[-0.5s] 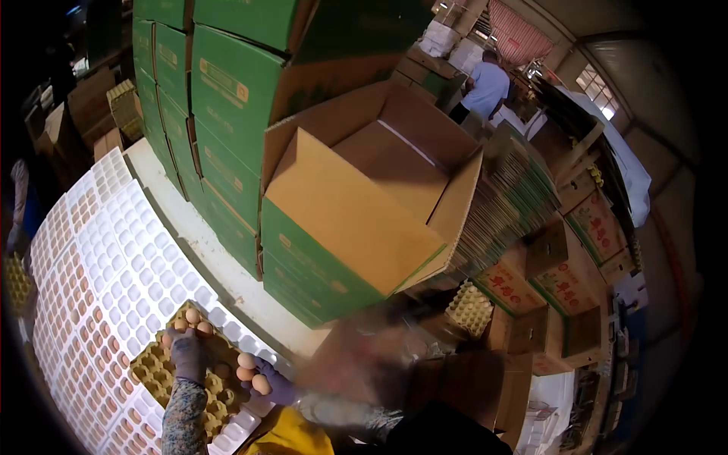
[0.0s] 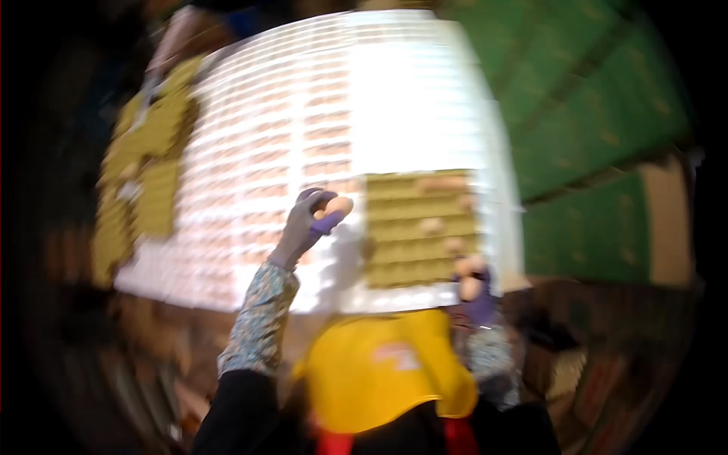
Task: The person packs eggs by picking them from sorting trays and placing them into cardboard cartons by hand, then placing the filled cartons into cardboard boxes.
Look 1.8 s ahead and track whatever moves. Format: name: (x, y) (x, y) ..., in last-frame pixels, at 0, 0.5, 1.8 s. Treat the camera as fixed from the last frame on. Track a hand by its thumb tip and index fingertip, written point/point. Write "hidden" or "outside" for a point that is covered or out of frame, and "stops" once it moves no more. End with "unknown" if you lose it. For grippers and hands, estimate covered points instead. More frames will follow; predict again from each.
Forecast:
handful of brown eggs: (470, 276) (251, 322) hidden
brown eggs: (432, 184) (432, 184) (352, 215)
left hand: (335, 214)/(329, 202) (236, 325)/(236, 315) (374, 189)/(370, 182)
right hand: (471, 266)/(455, 262) (258, 321)/(254, 313) (430, 202)/(424, 188)

